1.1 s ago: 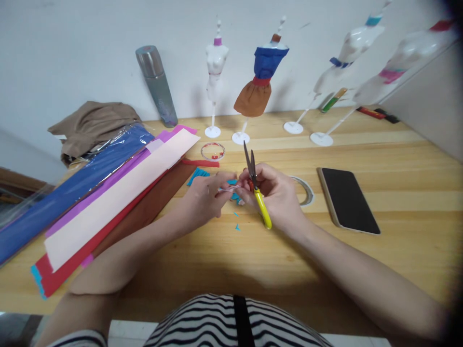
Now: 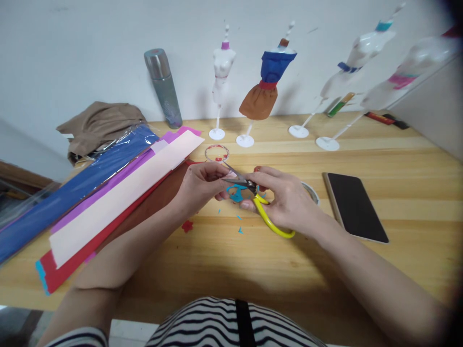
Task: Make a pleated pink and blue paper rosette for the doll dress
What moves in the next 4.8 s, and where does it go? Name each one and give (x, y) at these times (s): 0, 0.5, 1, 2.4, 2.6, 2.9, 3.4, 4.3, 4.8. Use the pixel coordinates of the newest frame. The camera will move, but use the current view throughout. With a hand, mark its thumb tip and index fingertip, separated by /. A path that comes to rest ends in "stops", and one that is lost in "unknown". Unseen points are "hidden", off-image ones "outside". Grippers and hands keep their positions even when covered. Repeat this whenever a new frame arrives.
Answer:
scissors with red and yellow handles: (258, 195) (258, 195) (258, 195) (243, 240) (236, 240) stops
small pink pleated paper: (229, 176) (231, 177) (229, 178) (221, 171) (233, 189) (240, 205) (244, 195) (222, 205) (219, 204)
left hand: (244, 182)/(234, 179) (242, 183)/(235, 181) (241, 186)/(234, 184) (226, 171)/(226, 166) (237, 188)/(241, 170) (246, 204)/(248, 173) (240, 193)/(237, 198) (218, 196)/(211, 203) (218, 179)/(219, 185)
right hand: (234, 200)/(236, 186) (235, 201)/(234, 183) (237, 201)/(237, 187) (248, 241)/(230, 226) unknown

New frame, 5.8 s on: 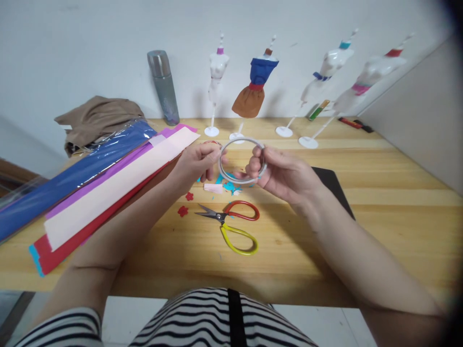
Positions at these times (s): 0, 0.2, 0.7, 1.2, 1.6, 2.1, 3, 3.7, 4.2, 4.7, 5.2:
white tape roll: (242, 161) (240, 160) (235, 183) (240, 157) (234, 173) (249, 162) (242, 167) (242, 167) (241, 173) (242, 176) (240, 172)
left hand: (223, 152)/(228, 164) (226, 151)/(225, 165) (249, 176)/(228, 182) (223, 157)/(226, 163) (228, 168)/(228, 168) unknown
right hand: (256, 147)/(254, 162) (249, 152)/(245, 159) (238, 174)/(236, 178) (250, 160)/(251, 160) (240, 176)/(239, 180) (271, 156)/(269, 172) (256, 166)/(252, 174) (271, 156)/(250, 178) (227, 179)/(244, 186) (223, 190)/(240, 187) (246, 177)/(247, 187)

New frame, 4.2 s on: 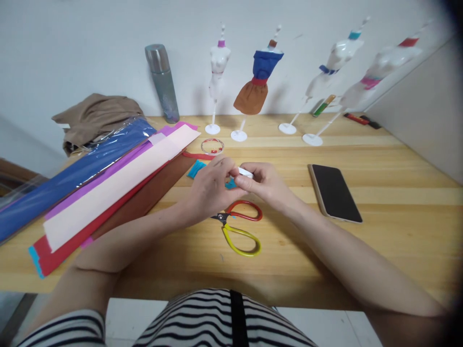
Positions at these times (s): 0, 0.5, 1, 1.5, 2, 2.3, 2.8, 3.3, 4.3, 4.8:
scissors with red and yellow handles: (231, 222) (231, 222) (231, 222) (231, 222) (231, 222) (231, 222) (231, 222) (231, 222) (231, 213) (239, 195)
white tape roll: (244, 174) (244, 177) (242, 174) (242, 167) (245, 160) (245, 156) (248, 157) (245, 159) (226, 133) (229, 134)
left hand: (242, 186)/(231, 183) (239, 180)/(230, 184) (240, 173)/(233, 179) (228, 158)/(223, 163) (219, 152)/(217, 155) (219, 153)/(217, 157) (225, 156)/(219, 161) (226, 156)/(217, 160) (205, 136)/(199, 141) (210, 139)/(201, 145)
right hand: (228, 179)/(246, 186) (224, 191)/(242, 188) (248, 177)/(250, 187) (256, 170)/(253, 175) (254, 159)/(253, 169) (261, 160)/(258, 170) (262, 160)/(260, 169) (256, 162)/(252, 168) (246, 221)/(217, 199) unknown

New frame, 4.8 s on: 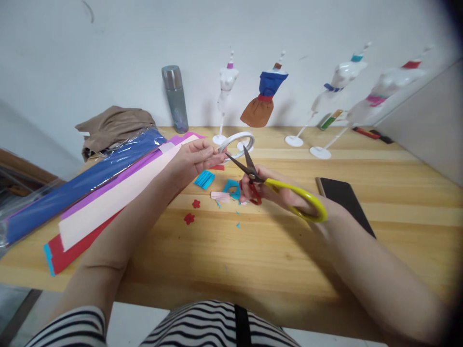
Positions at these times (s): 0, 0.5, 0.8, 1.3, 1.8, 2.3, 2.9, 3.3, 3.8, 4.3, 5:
scissors with red and yellow handles: (245, 205) (259, 177) (260, 176) (260, 175) (258, 177) (255, 180) (275, 186) (274, 183) (276, 187) stops
white tape roll: (237, 146) (248, 151) (250, 151) (253, 152) (252, 154) (255, 159) (231, 142) (244, 154) (257, 181) (276, 175) (275, 178)
left hand: (219, 150)/(210, 155) (227, 158)/(220, 162) (230, 160)/(223, 164) (232, 163)/(224, 166) (235, 167)/(226, 171) (239, 170)/(232, 175) (222, 151)/(212, 155) (231, 162)/(224, 165) (245, 191)/(234, 194) (228, 162)/(221, 167) (229, 166)/(222, 170)

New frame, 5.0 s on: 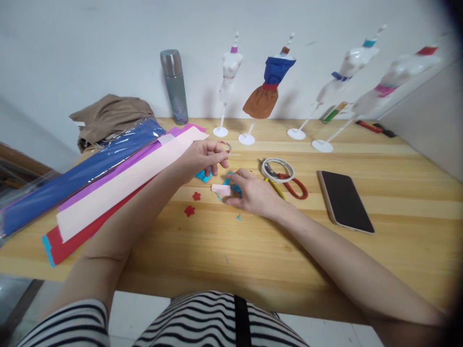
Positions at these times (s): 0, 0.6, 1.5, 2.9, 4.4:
small pink pleated paper: (221, 190) (221, 188) (232, 181) (245, 174) (248, 166)
left hand: (231, 157)/(224, 162) (230, 158)/(224, 163) (231, 163)/(231, 167) (234, 164)/(233, 171) (236, 163)/(238, 170)
right hand: (228, 199)/(223, 180) (228, 189)/(228, 192) (230, 186)/(237, 187) (251, 174)/(247, 183) (254, 171)/(252, 176)

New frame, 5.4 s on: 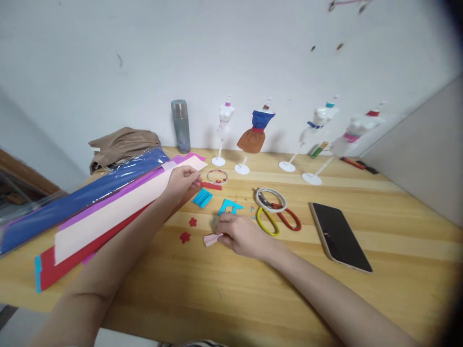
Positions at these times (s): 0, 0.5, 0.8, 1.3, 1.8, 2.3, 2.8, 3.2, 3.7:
small blue pleated paper: (203, 198) (203, 198) (203, 198) (209, 199) (214, 201) (209, 240) (226, 211) (226, 212) (225, 205)
left hand: (201, 175)/(199, 178) (199, 170)/(198, 174) (199, 172)/(199, 174) (202, 180)/(203, 185) (212, 188)/(213, 186) (202, 167)/(201, 176) (222, 194)/(222, 197) (220, 196)/(221, 194) (220, 188)/(223, 191)
right hand: (220, 236)/(219, 239) (221, 203)/(204, 195) (210, 198)/(194, 194) (216, 199)/(212, 201) (217, 203)/(217, 206) (218, 232)/(219, 237) (227, 206)/(227, 211) (222, 210)/(222, 213) (233, 204)/(232, 209)

